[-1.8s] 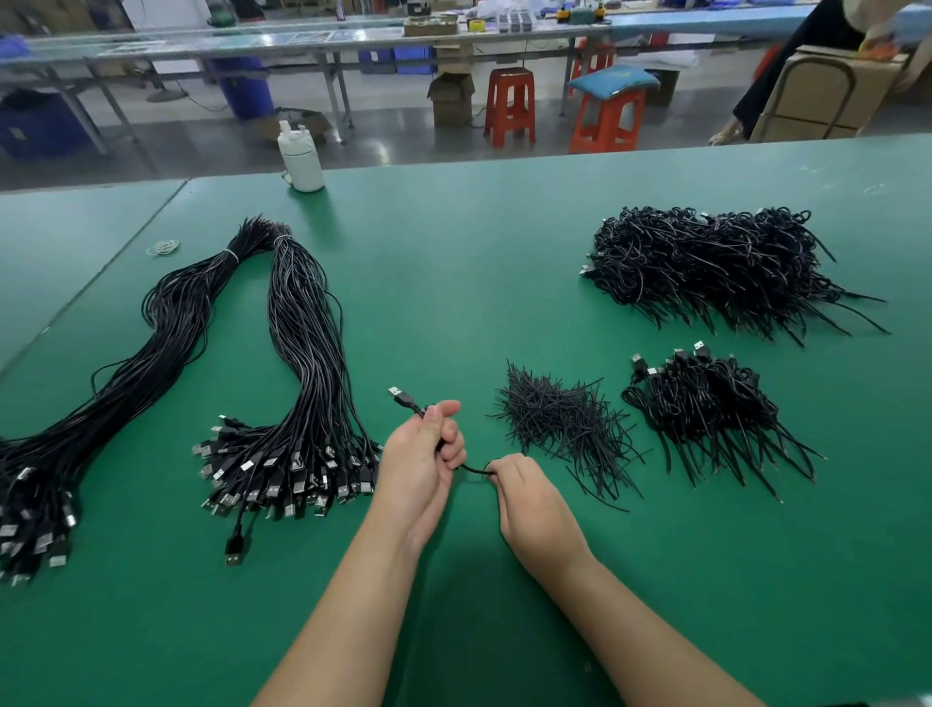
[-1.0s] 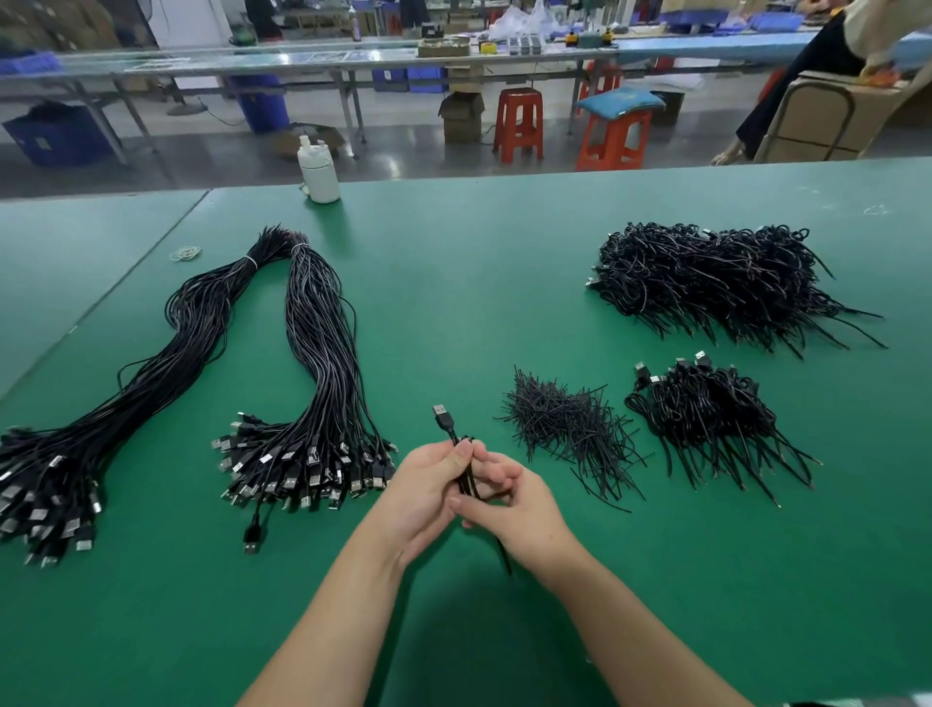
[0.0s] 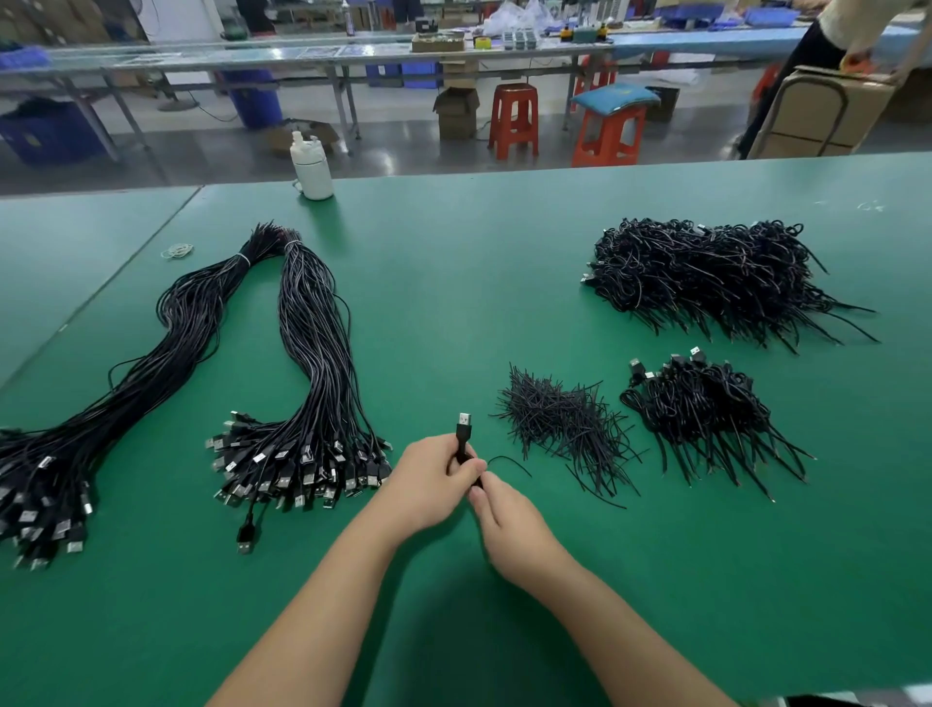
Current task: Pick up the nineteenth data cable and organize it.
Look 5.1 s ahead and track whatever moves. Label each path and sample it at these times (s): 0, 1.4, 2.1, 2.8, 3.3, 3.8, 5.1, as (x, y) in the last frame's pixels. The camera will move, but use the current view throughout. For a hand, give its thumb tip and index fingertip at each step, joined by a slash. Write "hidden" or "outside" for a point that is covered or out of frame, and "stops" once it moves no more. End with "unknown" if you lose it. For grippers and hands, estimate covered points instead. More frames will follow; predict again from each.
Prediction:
black USB data cable: (470, 466) (502, 469) (495, 470) (503, 471) (497, 481) (483, 492) (483, 495)
short black twist tie: hidden (489, 462) (506, 475) hidden hidden hidden hidden
left hand: (478, 459)/(474, 472) (481, 449)/(492, 451) (492, 465)/(495, 485) (490, 473)/(498, 479) (487, 458)/(499, 469) (473, 471)/(490, 481) (483, 484)/(487, 487)
right hand: (473, 485)/(460, 484) (507, 484)/(508, 508) (501, 486)/(496, 501) (500, 476)/(503, 501) (504, 482)/(497, 511) (486, 498)/(500, 524) (483, 510)/(495, 526)

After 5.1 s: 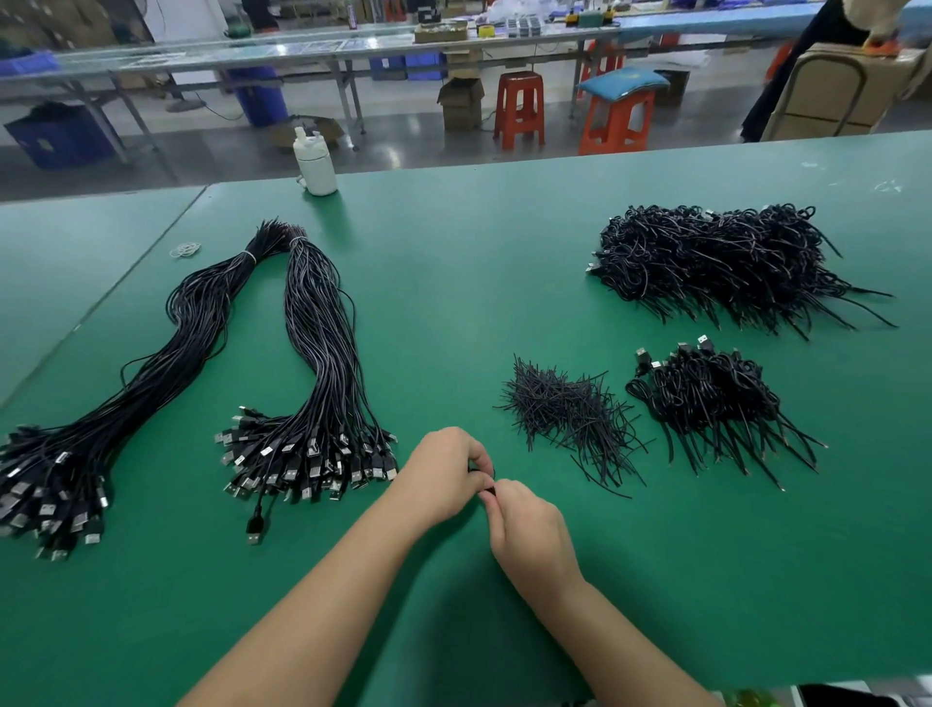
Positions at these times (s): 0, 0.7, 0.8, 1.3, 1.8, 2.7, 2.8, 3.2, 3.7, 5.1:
black USB data cable: (486, 485) (466, 494) (468, 483) (484, 455) (483, 439) (490, 445) (488, 443) (488, 447) (508, 461) (694, 364)
left hand: (487, 475)/(491, 477) (463, 477)/(462, 481) (463, 471)/(463, 478) (469, 442)/(471, 447) (464, 425)/(465, 430) (475, 431)/(475, 437) (473, 430)/(474, 437) (470, 433)/(474, 441) (472, 446)/(488, 447) (430, 458)/(434, 450)
right hand: (487, 501)/(499, 516) (484, 487)/(483, 455) (483, 484)/(473, 456) (487, 441)/(481, 456) (482, 453)/(475, 425) (501, 441)/(482, 424) (493, 453)/(480, 425) (495, 441)/(485, 439) (503, 440)/(494, 465) (668, 370)/(691, 367)

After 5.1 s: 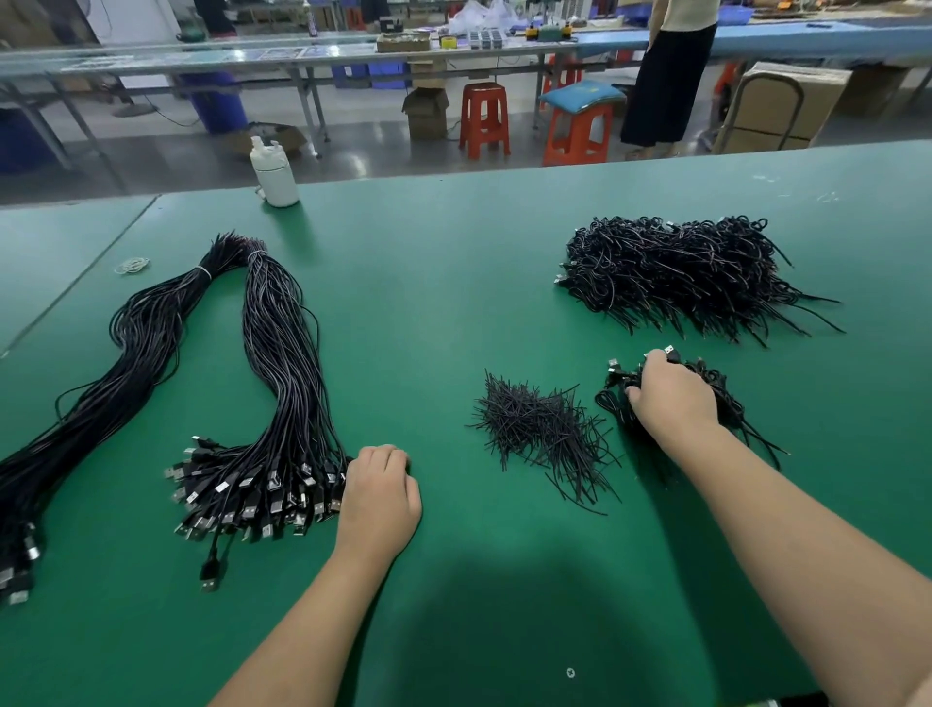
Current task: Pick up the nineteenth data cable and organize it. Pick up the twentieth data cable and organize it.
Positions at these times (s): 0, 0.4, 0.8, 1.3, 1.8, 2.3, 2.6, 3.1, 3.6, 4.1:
black USB data cable: hidden hidden hidden hidden (347, 413) (383, 405) (410, 451) (418, 459) (438, 453) (447, 474)
left hand: (401, 483)/(405, 475) (402, 486)/(404, 475) (402, 496)/(399, 474) (339, 468)/(345, 445) (361, 433)/(375, 431) (423, 445)/(421, 443) (466, 449)/(466, 465) (466, 453)/(487, 443) (453, 433)/(475, 421) (472, 441)/(496, 486)
right hand: (638, 382)/(659, 379) (486, 437)/(491, 447) (482, 480)/(484, 480) (484, 478)/(485, 481) (483, 478)/(484, 480) (480, 477)/(485, 481) (470, 493)/(465, 464) (469, 478)/(469, 484) (466, 481)/(473, 492) (466, 491)/(461, 481)

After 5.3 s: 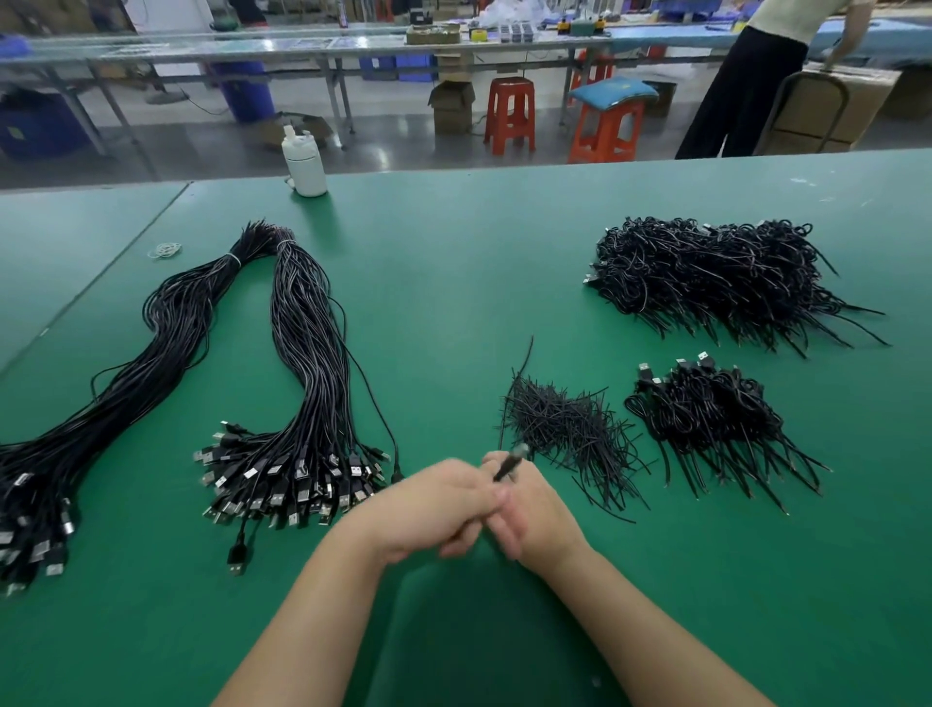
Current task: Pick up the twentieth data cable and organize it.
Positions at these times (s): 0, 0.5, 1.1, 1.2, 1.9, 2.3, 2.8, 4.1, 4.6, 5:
black USB data cable: (497, 475) (454, 459) (444, 414) (440, 412) (367, 402) (436, 444) (433, 469) (456, 447) (488, 474) (490, 458)
left hand: (505, 484)/(511, 524) (467, 463)/(461, 436) (424, 379)/(453, 377) (429, 371)/(461, 375) (364, 354)/(390, 381) (439, 395)/(463, 417) (459, 442)/(468, 481) (459, 407)/(481, 429) (495, 439)/(511, 473) (498, 442)/(488, 410)
right hand: (477, 486)/(486, 499) (483, 484)/(475, 458) (472, 489)/(472, 451) (472, 488)/(473, 450) (468, 490)/(470, 443) (453, 470)/(431, 446) (474, 431)/(468, 462) (467, 493)/(451, 466) (462, 493)/(469, 454) (497, 466)/(491, 460)

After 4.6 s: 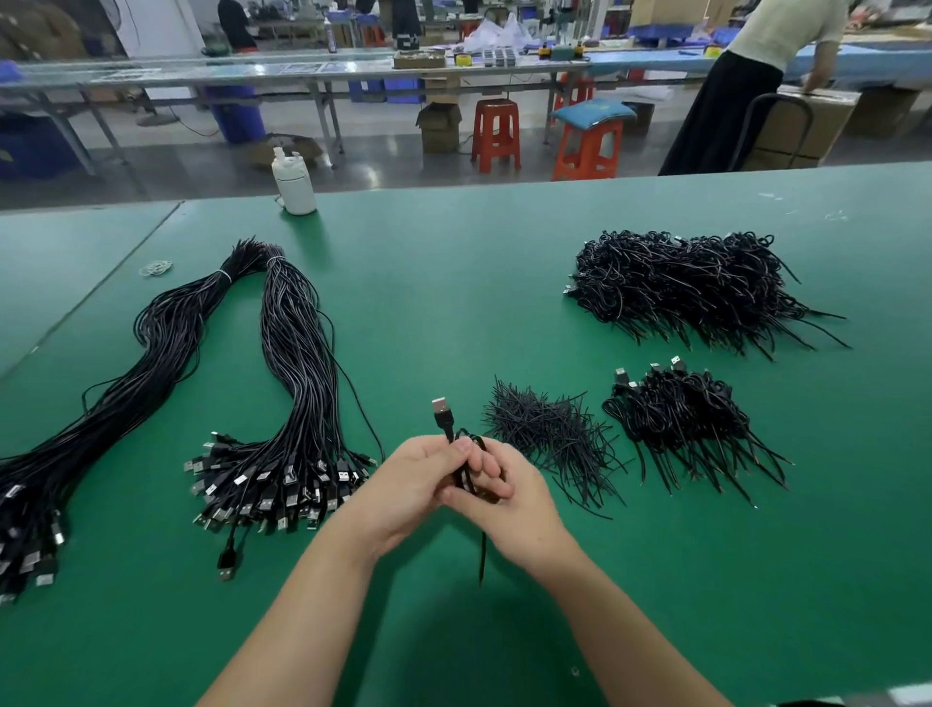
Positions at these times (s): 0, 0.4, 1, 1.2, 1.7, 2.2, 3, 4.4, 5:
black USB data cable: (467, 471) (470, 457) (469, 454) (524, 445) (530, 448) (517, 455) (518, 462) (486, 494) (496, 495)
short black twist tie: hidden hidden hidden hidden (502, 435) (486, 461) hidden hidden hidden
left hand: (474, 438)/(488, 468) (477, 441)/(468, 412) (482, 442)/(468, 454) (494, 449)/(491, 442) (495, 438)/(502, 432) (468, 475)/(473, 477) (504, 476)/(509, 477) (492, 476)/(480, 476) (487, 479)/(494, 481)
right hand: (444, 491)/(450, 453) (477, 465)/(473, 461) (474, 473)/(468, 475) (524, 463)/(528, 486) (528, 465)/(535, 492) (519, 471)/(515, 471) (509, 472)/(506, 483) (494, 499)/(495, 509) (500, 503)/(503, 512)

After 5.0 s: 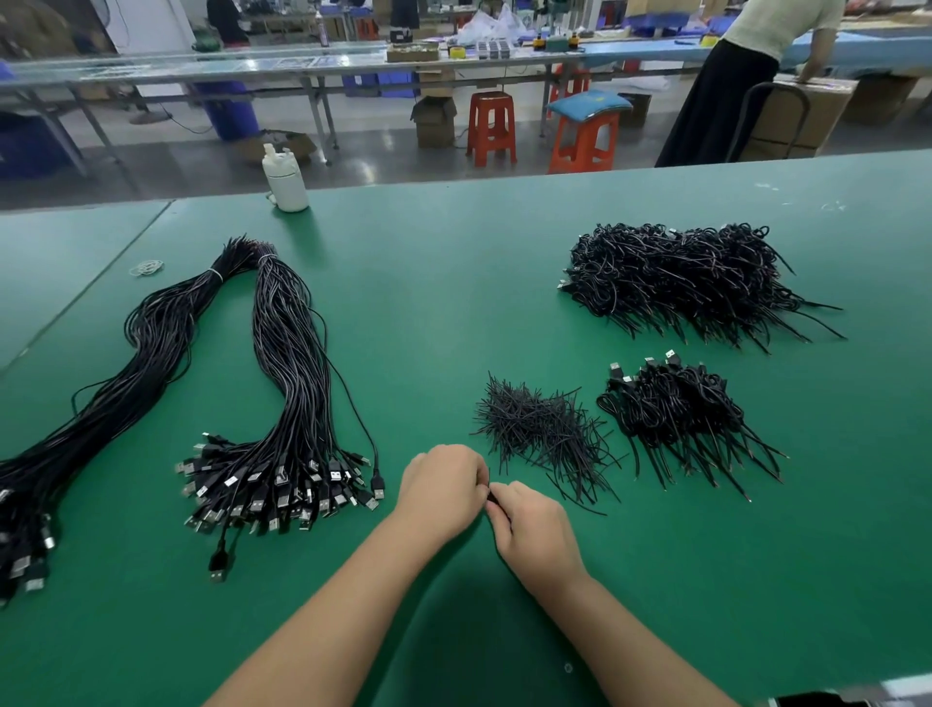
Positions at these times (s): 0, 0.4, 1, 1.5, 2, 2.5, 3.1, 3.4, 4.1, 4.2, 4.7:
black USB data cable: (488, 493) (496, 494) (493, 481) (491, 488) (479, 465) (486, 459) (481, 468) (472, 473) (470, 463) (473, 457) (499, 466)
left hand: (479, 477)/(487, 479) (479, 470)/(484, 473) (477, 473)/(475, 469) (478, 479)/(469, 483) (470, 466)/(463, 472) (468, 460)/(465, 467) (460, 460)/(461, 470) (457, 460)/(455, 469) (455, 466)/(453, 473) (455, 458)/(456, 467) (463, 461)/(468, 445)
right hand: (492, 501)/(496, 510) (495, 499)/(493, 501) (488, 458)/(476, 479) (480, 469)/(471, 481) (473, 471)/(464, 462) (489, 472)/(472, 449) (479, 461)/(468, 450) (471, 463)/(469, 469) (472, 473)/(464, 462) (472, 458)/(467, 460) (491, 445)/(488, 465)

